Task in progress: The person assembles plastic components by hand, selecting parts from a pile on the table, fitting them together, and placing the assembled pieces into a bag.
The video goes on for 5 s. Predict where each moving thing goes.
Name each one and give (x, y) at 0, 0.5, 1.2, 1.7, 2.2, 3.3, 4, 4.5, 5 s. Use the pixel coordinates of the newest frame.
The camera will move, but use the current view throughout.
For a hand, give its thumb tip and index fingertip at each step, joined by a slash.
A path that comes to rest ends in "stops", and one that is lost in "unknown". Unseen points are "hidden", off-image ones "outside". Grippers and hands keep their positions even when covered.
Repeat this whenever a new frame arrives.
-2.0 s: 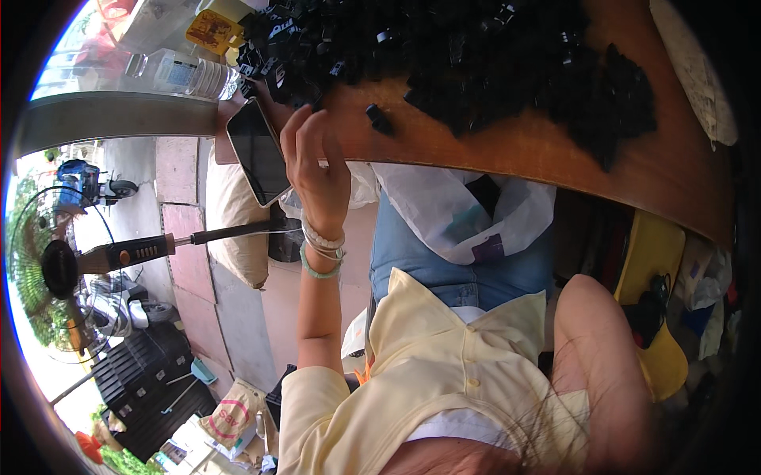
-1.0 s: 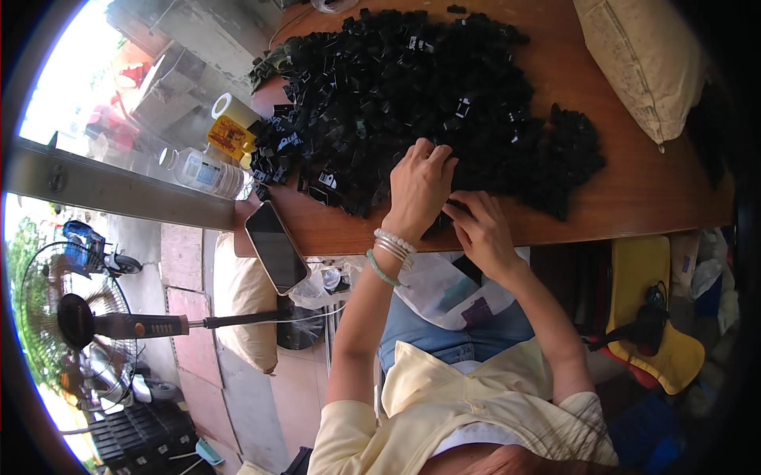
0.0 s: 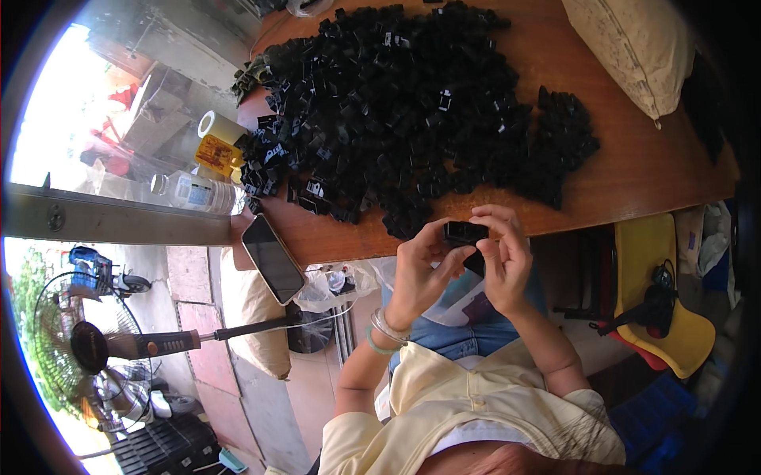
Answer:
black plastic frame piece: (455, 232) (449, 246) hidden hidden hidden hidden hidden hidden hidden
black plastic frame piece: hidden hidden hidden (397, 227) (439, 252) (457, 266) hidden hidden hidden
black plastic insert: hidden hidden hidden (484, 227) (486, 222) (470, 260) hidden hidden hidden
black plastic frame piece: hidden hidden hidden (343, 213) (343, 213) (343, 213) (349, 231) (420, 253) (423, 256)
black plastic insert: hidden hidden hidden hidden hidden hidden (418, 240) (440, 249) (441, 252)
left hand: (466, 248)/(456, 225) (450, 251)/(452, 231) (310, 215)/(310, 192) (407, 236)/(393, 212) (444, 258)/(434, 239) (449, 269)/(445, 250) (348, 238)/(339, 228) (435, 266)/(423, 242) (432, 267)/(427, 239)
right hand: (478, 237)/(475, 219) (467, 250)/(462, 224) (433, 243)/(418, 224) (464, 235)/(464, 216) (484, 226)/(480, 207) (474, 270)/(466, 256) (429, 245)/(419, 232) (440, 256)/(439, 247) (442, 264)/(434, 249)

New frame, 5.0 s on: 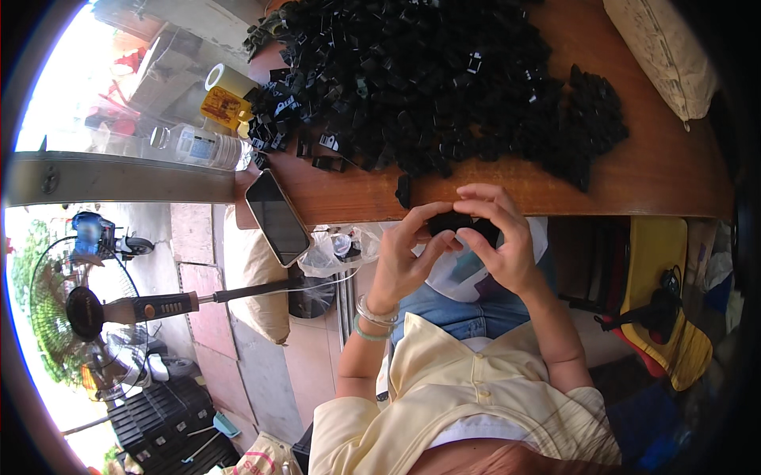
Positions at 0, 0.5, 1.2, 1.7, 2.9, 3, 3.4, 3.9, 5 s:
black plastic frame piece: (328, 164) (326, 163) (409, 204) (446, 214) hidden hidden hidden hidden hidden
black plastic insert: hidden hidden (452, 178) (467, 208) hidden hidden hidden hidden hidden
black plastic frame piece: hidden hidden hidden hidden (337, 182) (335, 180) (458, 193) (446, 202) (482, 243)
black plastic insert: hidden hidden hidden hidden (469, 160) (471, 158) (472, 184) (490, 183) (501, 238)
left hand: (450, 237)/(447, 206) (344, 183)/(340, 168) (415, 215)/(405, 188) (452, 228)/(448, 201) (344, 174)/(340, 184) (348, 184)/(345, 189) (470, 197)/(461, 171) (452, 214)/(445, 190) (488, 253)/(477, 229)
right hand: (462, 234)/(455, 216) (465, 222)/(459, 214) (459, 187)/(452, 169) (471, 210)/(459, 197) (462, 167)/(461, 146) (471, 168)/(470, 146) (483, 192)/(475, 175) (511, 190)/(496, 172) (503, 248)/(496, 230)

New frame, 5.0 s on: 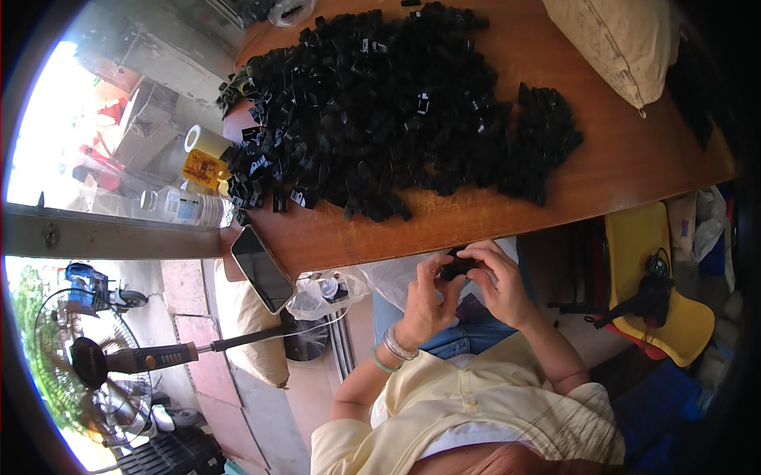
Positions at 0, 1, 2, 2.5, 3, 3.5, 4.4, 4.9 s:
black plastic frame piece: hidden hidden (438, 220) (445, 255) hidden hidden hidden hidden
black plastic insert: hidden (470, 204) (454, 220) (462, 255) hidden hidden hidden hidden
black plastic frame piece: hidden hidden hidden hidden hidden hidden (407, 238) (437, 250)
black plastic insert: hidden hidden hidden hidden hidden (424, 242) (453, 242) (458, 245)
left hand: (458, 279)/(443, 258) (421, 186)/(401, 162) (448, 233)/(437, 207) (434, 245)/(429, 234) (314, 121)/(301, 110) (347, 127)/(334, 117) (412, 244)/(392, 221) (448, 262)/(443, 238)
right hand: (470, 272)/(460, 257) (463, 203)/(469, 189) (460, 226)/(455, 210) (468, 256)/(460, 244) (448, 211)/(443, 194) (421, 253)/(412, 245) (459, 252)/(464, 240) (460, 257)/(464, 245)

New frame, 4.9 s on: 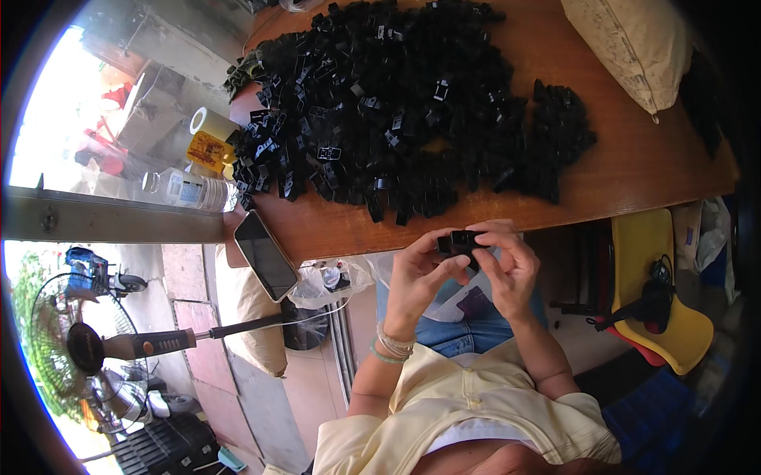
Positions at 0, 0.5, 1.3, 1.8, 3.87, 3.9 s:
black plastic frame piece: (449, 243) (458, 257) hidden hidden hidden hidden
black plastic insert: hidden hidden (448, 226) (470, 221) hidden hidden
left hand: (460, 256)/(456, 232) (467, 264)/(463, 237) (416, 158)/(409, 152) (449, 238)/(437, 214) (474, 240)/(458, 202) (473, 242)/(457, 205)
right hand: (472, 252)/(477, 240) (472, 259)/(467, 242) (446, 230)/(446, 215) (475, 230)/(485, 219) (491, 228)/(495, 207) (490, 231)/(492, 211)

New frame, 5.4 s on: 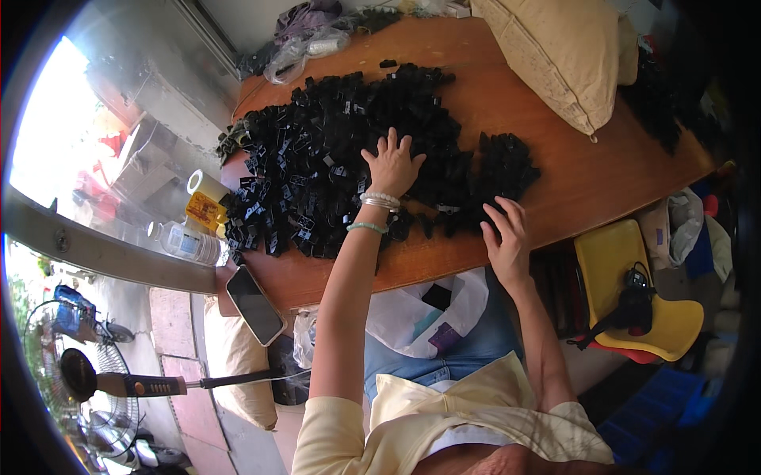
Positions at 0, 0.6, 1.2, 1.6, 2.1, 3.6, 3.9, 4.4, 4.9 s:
black plastic frame piece: hidden hidden (416, 221) (426, 285) (406, 284) (395, 292) (404, 295) (422, 304) hidden
black plastic insert: hidden hidden (497, 241) (452, 249) (431, 285) (414, 288) (417, 292) (436, 295) hidden
left hand: (422, 159)/(406, 139) (412, 181)/(410, 168) (413, 219)/(416, 209) (420, 286)/(428, 276) (414, 295)/(412, 274) (392, 297)/(393, 286) (404, 302)/(406, 288) (425, 312)/(422, 292) (447, 366)/(444, 357)
right hand: (480, 226)/(487, 203) (488, 241)/(502, 216) (497, 250)/(507, 233) (457, 257)/(454, 238) (421, 293)/(425, 272) (417, 293)/(421, 281) (422, 300)/(417, 283) (435, 304)/(433, 282) (460, 297)/(459, 289)

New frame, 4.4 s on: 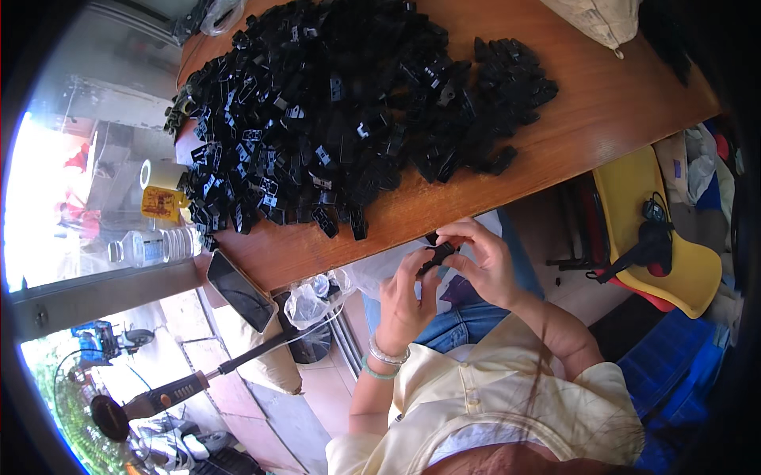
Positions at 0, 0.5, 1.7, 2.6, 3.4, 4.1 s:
black plastic insert: hidden hidden (518, 218) (478, 213) hidden hidden
white plastic bag: (428, 268) (423, 272) (430, 286) stops
left hand: (433, 270)/(426, 250) (464, 320)/(459, 310) (378, 123)/(373, 114) (466, 232)/(462, 203) (401, 182)/(394, 170) (381, 157)/(380, 172)
right hand: (444, 260)/(439, 236) (472, 243)/(470, 234) (529, 207)/(521, 203) (482, 223)/(477, 206) (478, 243)/(471, 224) (485, 180)/(472, 160)

